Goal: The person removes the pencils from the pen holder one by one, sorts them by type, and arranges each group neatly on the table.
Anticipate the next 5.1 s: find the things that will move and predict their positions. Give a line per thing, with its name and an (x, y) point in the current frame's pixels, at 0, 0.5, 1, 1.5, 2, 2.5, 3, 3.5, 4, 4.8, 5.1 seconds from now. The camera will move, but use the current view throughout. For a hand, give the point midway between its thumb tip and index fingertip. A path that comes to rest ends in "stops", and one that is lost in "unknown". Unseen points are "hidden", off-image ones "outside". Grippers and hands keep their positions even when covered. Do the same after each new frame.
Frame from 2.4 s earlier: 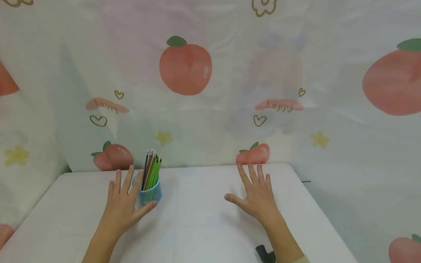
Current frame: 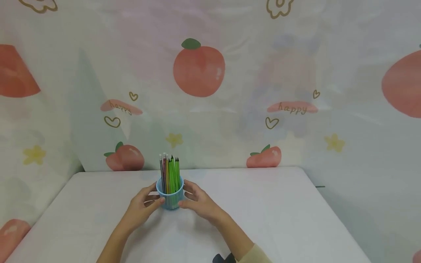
blue pen holder with pencils: (171, 195) (177, 200) (182, 202) (187, 205) (196, 208) (204, 209) (210, 210) stops
green pencil: hidden hidden hidden hidden hidden hidden hidden (219, 193) (221, 194) (235, 178) (242, 176)
left hand: (170, 190) (176, 195) (181, 197) (187, 200) (195, 202) (203, 203) (209, 203) stops
right hand: (189, 190) (194, 192) (199, 194) (203, 195) (212, 200) (219, 201) (227, 200) (226, 188) (228, 190) (244, 174) (249, 172)

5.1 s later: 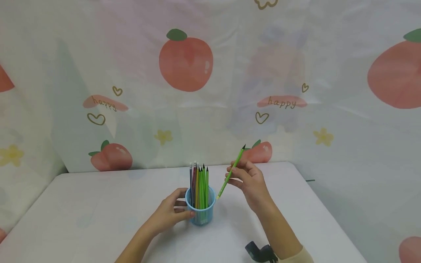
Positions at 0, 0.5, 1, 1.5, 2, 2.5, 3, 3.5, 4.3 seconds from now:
green pencil: (232, 172) (231, 176) (228, 185) (227, 195) (228, 201) (228, 205) stops
right hand: (239, 167) (238, 171) (234, 176) (232, 183) (232, 190) (234, 194) (233, 192) (223, 187) (216, 187)

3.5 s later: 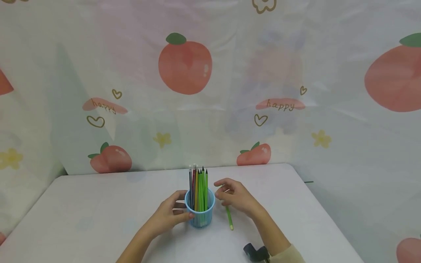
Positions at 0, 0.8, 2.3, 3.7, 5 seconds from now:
green pencil: hidden (208, 191) (212, 194) (219, 185) (234, 177)
right hand: (222, 189) (215, 189) (219, 188) (227, 179) (241, 170)

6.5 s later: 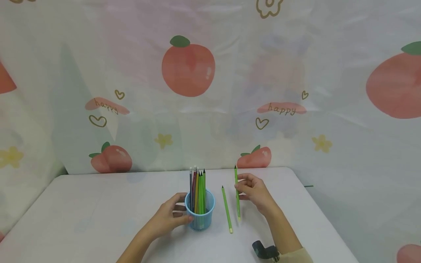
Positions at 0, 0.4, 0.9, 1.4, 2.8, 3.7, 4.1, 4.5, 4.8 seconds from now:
green pencil: (237, 194) (237, 199) (236, 205) (236, 208) (230, 213) stops
green pencil: hidden hidden hidden hidden hidden (204, 192) (206, 191) (209, 186) (211, 185)
right hand: (243, 182) (242, 186) (241, 190) (240, 194) (227, 191) (212, 193) (213, 190) (217, 185) (220, 182)

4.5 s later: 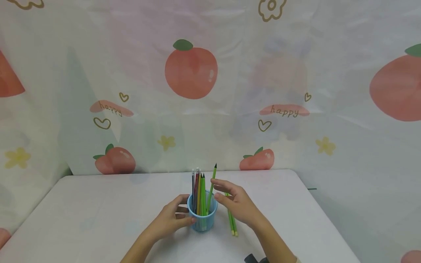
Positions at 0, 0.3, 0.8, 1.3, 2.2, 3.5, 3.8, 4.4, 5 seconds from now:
green pencil: (212, 188) (215, 186) (218, 183) (224, 185) (230, 186) (240, 195) (240, 199) (240, 206) (240, 211)
right hand: (220, 187) (222, 184) (227, 180) (231, 179) (239, 176) (246, 185) (246, 187) (244, 194) (243, 200)

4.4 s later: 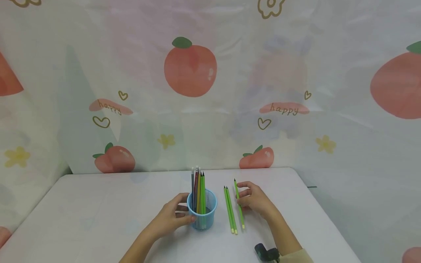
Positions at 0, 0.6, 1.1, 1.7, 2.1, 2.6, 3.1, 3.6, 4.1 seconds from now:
green pencil: (239, 204) (239, 209) (234, 215) stops
green pencil: hidden hidden hidden hidden hidden hidden (204, 194) (209, 195) (214, 193)
right hand: (244, 192) (243, 198) (242, 199) (237, 194) (229, 190) (216, 188) (212, 189) (215, 192) (221, 188)

